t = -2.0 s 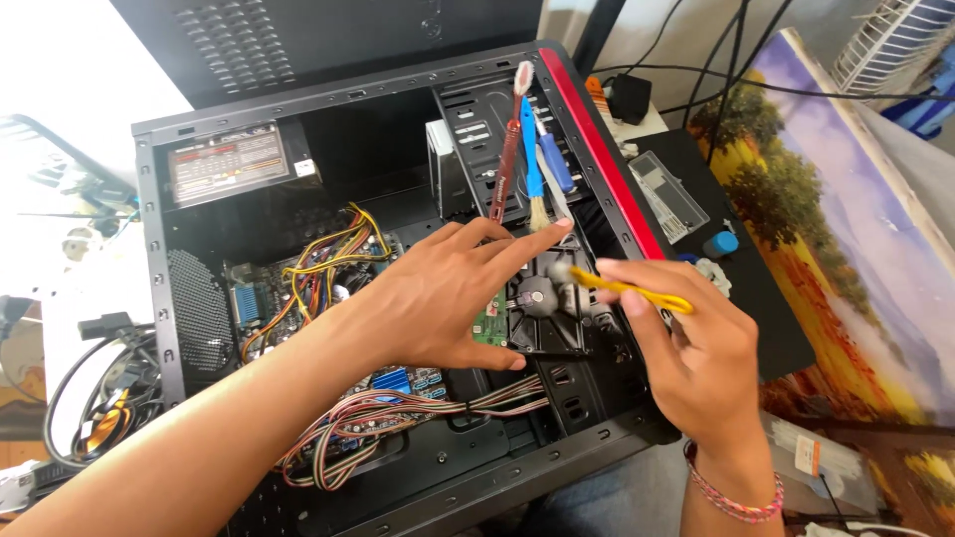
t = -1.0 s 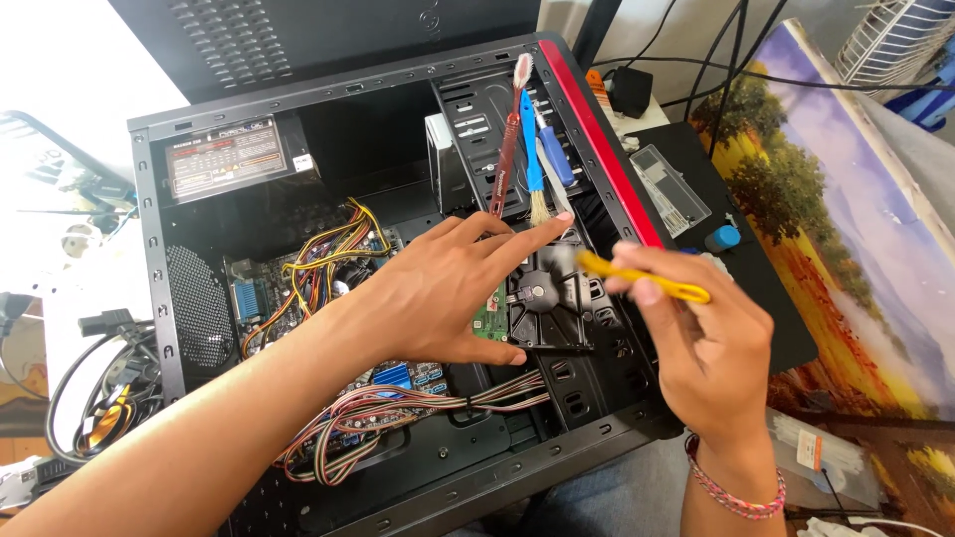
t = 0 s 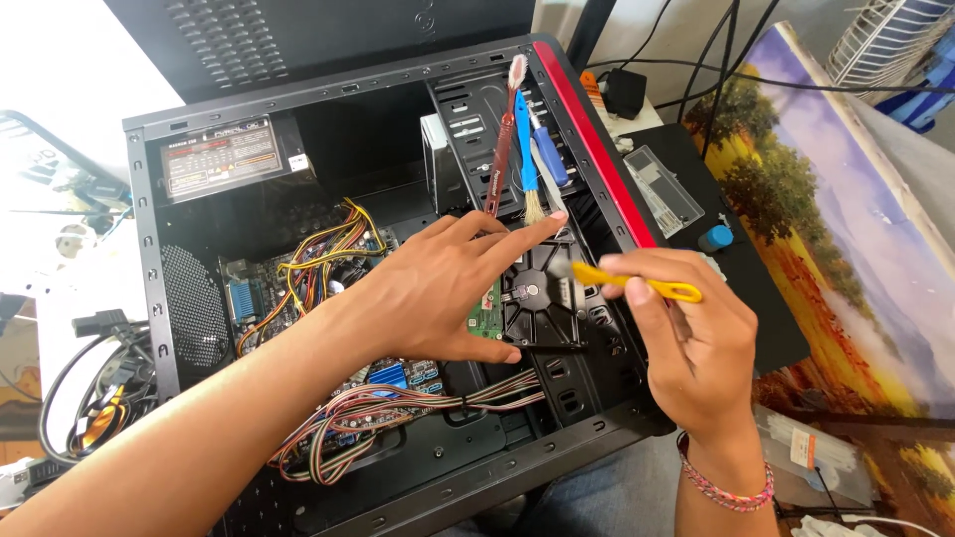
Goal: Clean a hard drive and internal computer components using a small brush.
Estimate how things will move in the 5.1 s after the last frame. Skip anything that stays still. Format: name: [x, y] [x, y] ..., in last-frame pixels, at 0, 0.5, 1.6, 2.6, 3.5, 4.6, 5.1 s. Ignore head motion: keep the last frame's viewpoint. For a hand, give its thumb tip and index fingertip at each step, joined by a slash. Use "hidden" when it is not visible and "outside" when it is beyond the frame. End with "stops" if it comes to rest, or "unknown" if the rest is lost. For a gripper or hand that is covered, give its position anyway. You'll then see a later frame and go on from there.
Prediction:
yellow-handled small brush: [627, 282] [606, 284] [603, 271] [577, 286] [606, 323] [652, 279] [645, 288]
left hand: [513, 364]/[555, 212] [511, 368]/[554, 213] [516, 369]/[551, 196] [499, 387]/[548, 187] [492, 378]/[545, 190] [492, 364]/[543, 195] [493, 368]/[546, 195]
right hand: [635, 279]/[615, 263] [609, 288]/[592, 267] [611, 277]/[601, 249] [585, 298]/[570, 269] [620, 314]/[590, 310] [667, 267]/[646, 244] [660, 278]/[640, 250]

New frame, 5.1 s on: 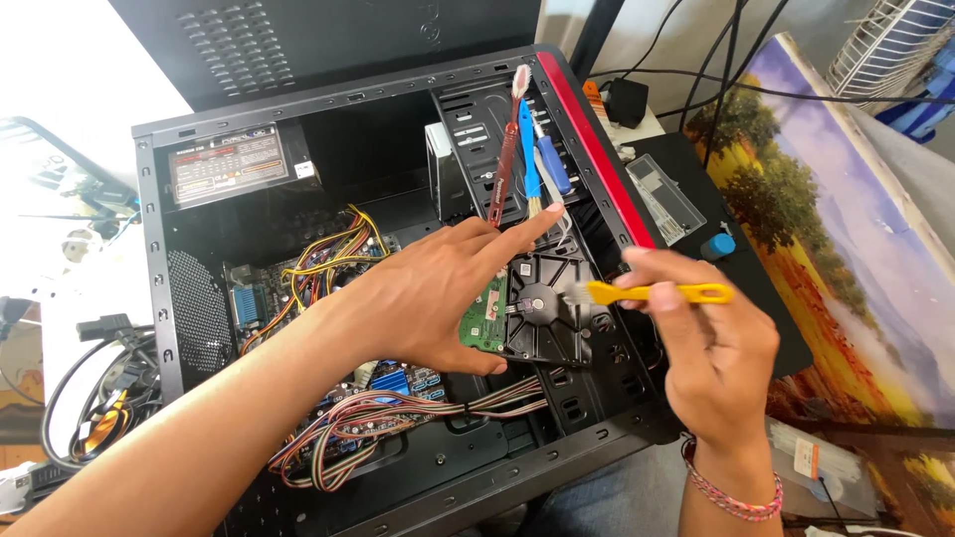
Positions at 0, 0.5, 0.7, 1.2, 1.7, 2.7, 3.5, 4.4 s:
yellow-handled small brush: [648, 294] [628, 284] [612, 290] [591, 290] [575, 285] [586, 331] [602, 335] [632, 287]
right hand: [662, 285]/[642, 256] [633, 283]/[621, 252] [621, 292]/[611, 264] [596, 298]/[583, 266] [581, 299]/[566, 266] [597, 331]/[573, 313] [617, 330]/[588, 299] [642, 276]/[633, 242]

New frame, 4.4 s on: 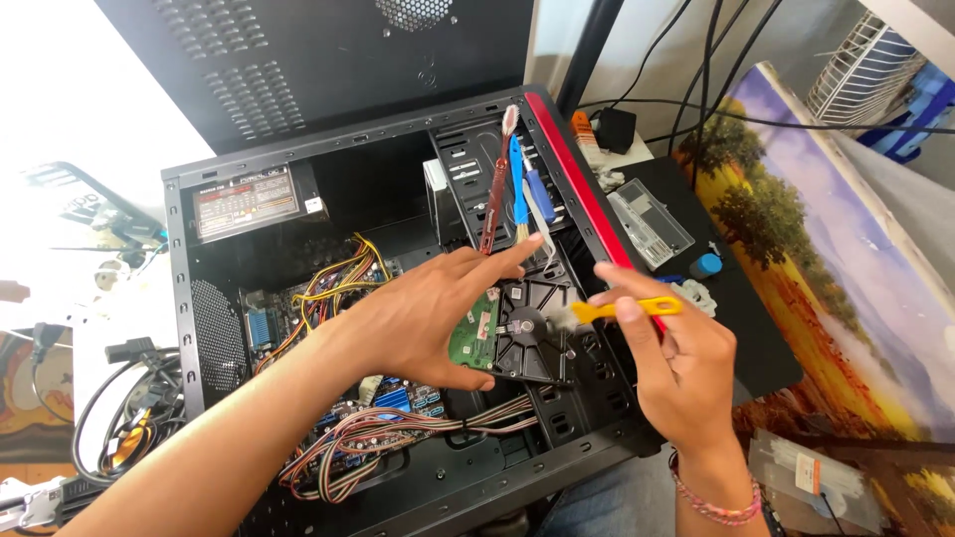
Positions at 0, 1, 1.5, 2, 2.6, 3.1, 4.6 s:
yellow-handled small brush: [613, 310] [623, 309] [631, 320] [643, 303] [641, 356] [633, 408] [625, 314]
left hand: [483, 387]/[531, 235] [519, 379]/[570, 252] [519, 383]/[571, 242] [528, 390]/[571, 244] [530, 387]/[572, 236] stops
right hand: [621, 300]/[613, 268] [623, 306]/[617, 293] [635, 313]/[627, 302] [650, 299]/[646, 283] [649, 348]/[644, 339] [620, 399]/[617, 378] [616, 313]/[613, 295]

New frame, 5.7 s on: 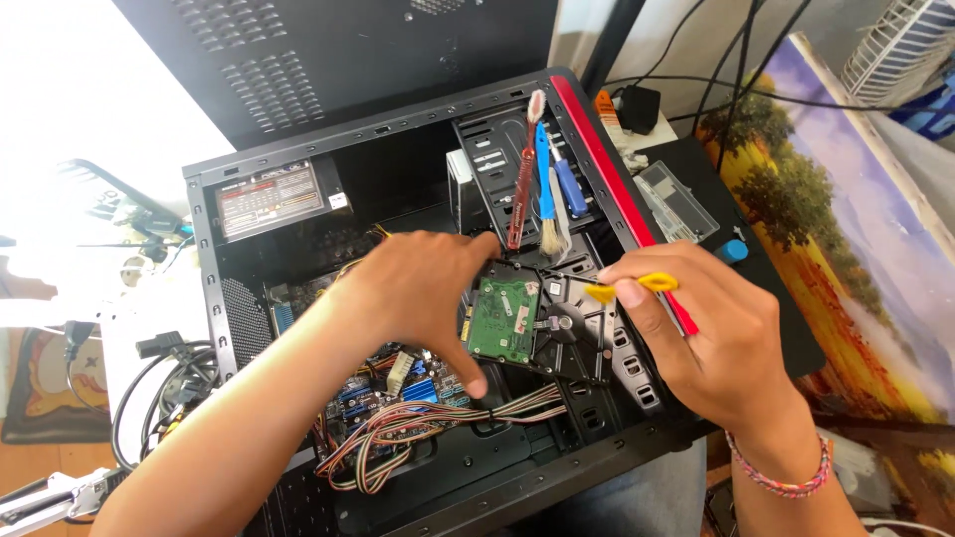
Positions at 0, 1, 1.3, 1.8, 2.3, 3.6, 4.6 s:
yellow-handled small brush: [627, 286] [523, 293] [539, 289] [559, 303] [581, 302] [577, 311] [732, 300]
hard drive with green circuit board: [534, 322] [512, 323] [520, 328] [547, 345] [557, 353] [549, 350] [534, 322]
left hand: [472, 402]/[479, 248] [460, 367]/[485, 256] [472, 372]/[523, 256] [475, 364]/[510, 258] [499, 383]/[474, 297] [519, 374]/[487, 299] [586, 403]/[541, 266]
right hand: [623, 280]/[618, 275] [493, 381]/[521, 265] [496, 376]/[549, 283] [496, 370]/[585, 318] [507, 354]/[614, 331] [548, 435]/[563, 276] [700, 268]/[660, 253]

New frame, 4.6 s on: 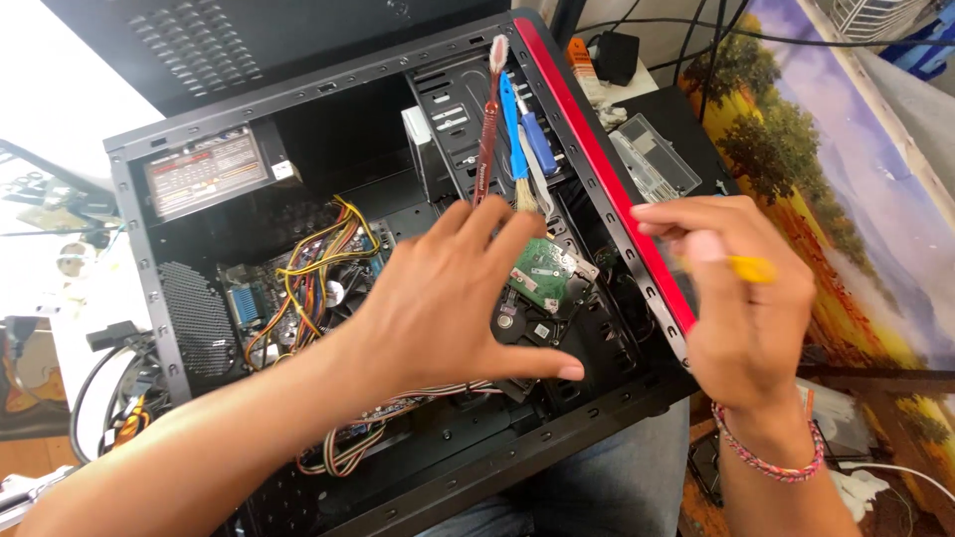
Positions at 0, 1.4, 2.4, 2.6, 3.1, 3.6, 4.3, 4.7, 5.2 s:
yellow-handled small brush: [737, 267] [639, 300] [636, 311] [649, 300] [661, 302] [645, 303] [633, 313] [644, 321] [649, 310]
left hand: [574, 381]/[524, 233] [516, 372]/[519, 237] [525, 378]/[524, 234] [521, 376]/[523, 234] [515, 376]/[524, 239] [512, 369]/[525, 237] [518, 373]/[530, 235] [519, 375]/[533, 233] [521, 382]/[537, 228]
right hand: [703, 232]/[656, 215] [618, 297]/[627, 281] [623, 313]/[624, 282] [629, 296]/[635, 264] [640, 293]/[647, 273] [624, 296]/[628, 276] [615, 307]/[615, 287] [622, 316]/[620, 299] [635, 296]/[631, 278]

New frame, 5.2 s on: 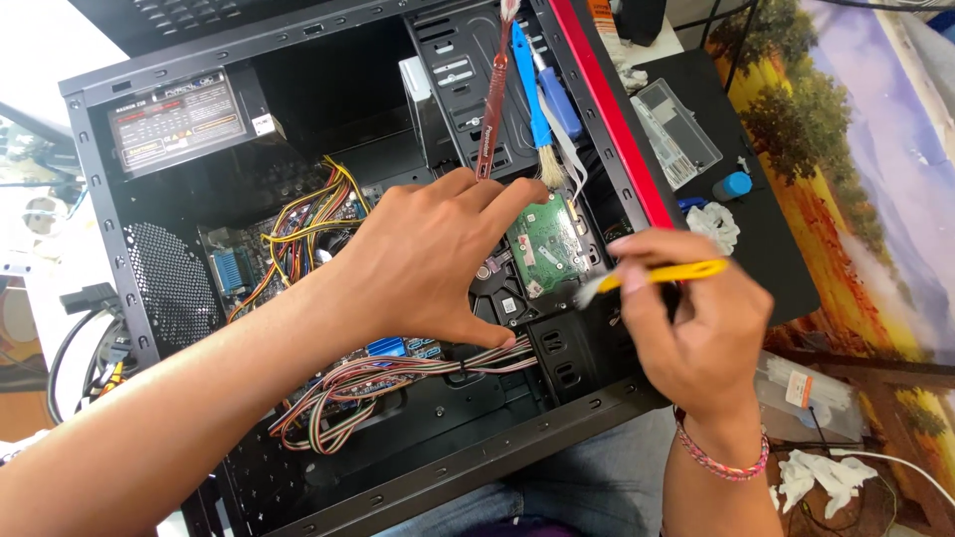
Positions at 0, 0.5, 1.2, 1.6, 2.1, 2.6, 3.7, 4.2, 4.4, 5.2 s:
yellow-handled small brush: [651, 276] [671, 272] [665, 266] [675, 266] [678, 268] [674, 274] [665, 284] [658, 286] [660, 283] [672, 272]
right hand: [636, 260]/[634, 241] [653, 253]/[656, 242] [646, 249]/[644, 228] [661, 252]/[654, 236] [663, 250]/[652, 236] [661, 257]/[648, 247] [647, 268]/[634, 267] [645, 274]/[633, 272] [643, 271]/[631, 268] [663, 255]/[649, 252]

